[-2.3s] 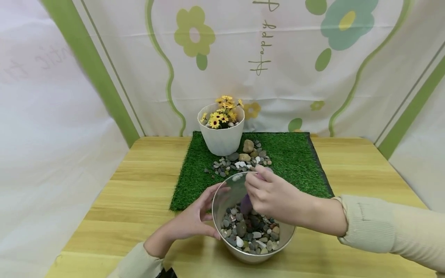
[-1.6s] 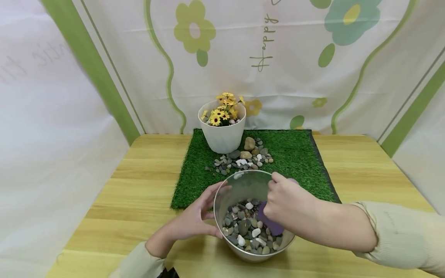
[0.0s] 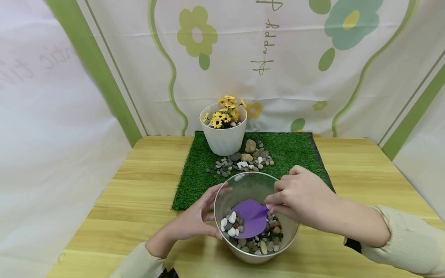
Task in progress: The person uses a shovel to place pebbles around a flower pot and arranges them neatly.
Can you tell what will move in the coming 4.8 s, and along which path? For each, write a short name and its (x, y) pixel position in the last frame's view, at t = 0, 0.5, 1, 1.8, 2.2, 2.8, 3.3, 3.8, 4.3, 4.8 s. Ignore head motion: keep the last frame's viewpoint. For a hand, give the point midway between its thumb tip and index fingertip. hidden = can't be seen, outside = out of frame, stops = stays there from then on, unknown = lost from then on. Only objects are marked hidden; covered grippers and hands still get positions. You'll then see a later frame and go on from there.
purple shovel with pink handle: (254, 216) (255, 205) (259, 199) (268, 183) (271, 169) (271, 158) (254, 160) (236, 161) (232, 160) (234, 157)
scoop of white and gray pebbles: (232, 225) (230, 211) (236, 204) (244, 185) (246, 169) (249, 158) (238, 159) (223, 162) (217, 161) (216, 164)
right hand: (268, 209) (271, 201) (279, 196) (289, 180) (293, 167) (288, 157) (270, 161) (249, 163) (243, 160) (251, 157)

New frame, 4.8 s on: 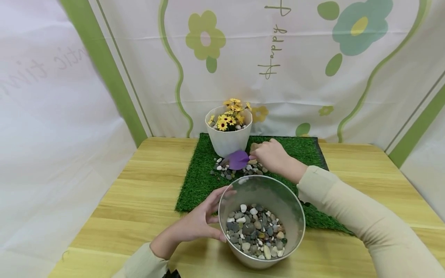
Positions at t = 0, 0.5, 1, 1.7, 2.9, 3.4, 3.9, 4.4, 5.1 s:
purple shovel with pink handle: (239, 160) (246, 158) (256, 156) (266, 155) (270, 207) (267, 204) (261, 226) stops
right hand: (256, 160) (260, 157) (272, 155) (291, 157) (297, 209) (294, 204) (283, 218) (276, 224) (273, 221)

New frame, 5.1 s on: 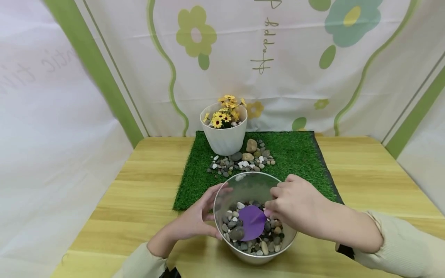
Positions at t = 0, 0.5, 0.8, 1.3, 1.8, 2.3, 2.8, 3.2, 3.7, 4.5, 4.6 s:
purple shovel with pink handle: (254, 221) (255, 220) (255, 219) (255, 215) (256, 211) (260, 201) (269, 189) (275, 171) (278, 154) (248, 156) (243, 158)
scoop of pebbles with a large gray stone: (236, 229) (235, 229) (236, 229) (234, 224) (232, 217) (241, 203) (249, 189) (255, 169) (261, 151) (235, 155) (231, 157)
right hand: (268, 217) (271, 216) (272, 215) (276, 211) (280, 206) (289, 199) (297, 188) (304, 172) (301, 155) (264, 155) (259, 158)

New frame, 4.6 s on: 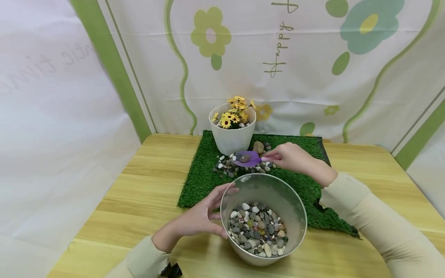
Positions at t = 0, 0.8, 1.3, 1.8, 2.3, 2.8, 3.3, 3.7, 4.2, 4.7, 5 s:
purple shovel with pink handle: (250, 159) (231, 161) (240, 161) (248, 162) (260, 159) (275, 182) (270, 203) (262, 207) (255, 221) (259, 227) (262, 226)
scoop of pebbles with a large gray stone: (240, 158) (218, 159) (218, 160) (218, 160) (218, 160) (218, 160) hidden hidden hidden hidden hidden
right hand: (266, 161) (244, 161) (253, 160) (265, 161) (284, 162) (310, 187) (295, 202) (285, 203) (279, 220) (279, 225) (284, 225)

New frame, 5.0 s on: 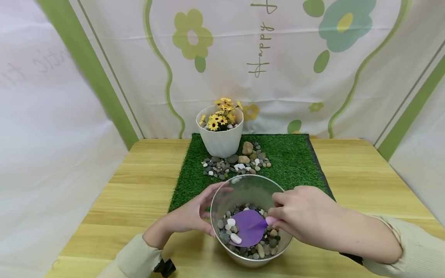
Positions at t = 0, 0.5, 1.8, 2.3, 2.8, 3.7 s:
purple shovel with pink handle: (252, 227) (252, 224) (280, 159) (278, 147) (279, 148) hidden
scoop of white and gray pebbles: (231, 231) (230, 228) (261, 157) (264, 146) (266, 149) (266, 152)
right hand: (273, 225) (277, 224) (298, 162) (292, 151) (292, 149) unknown

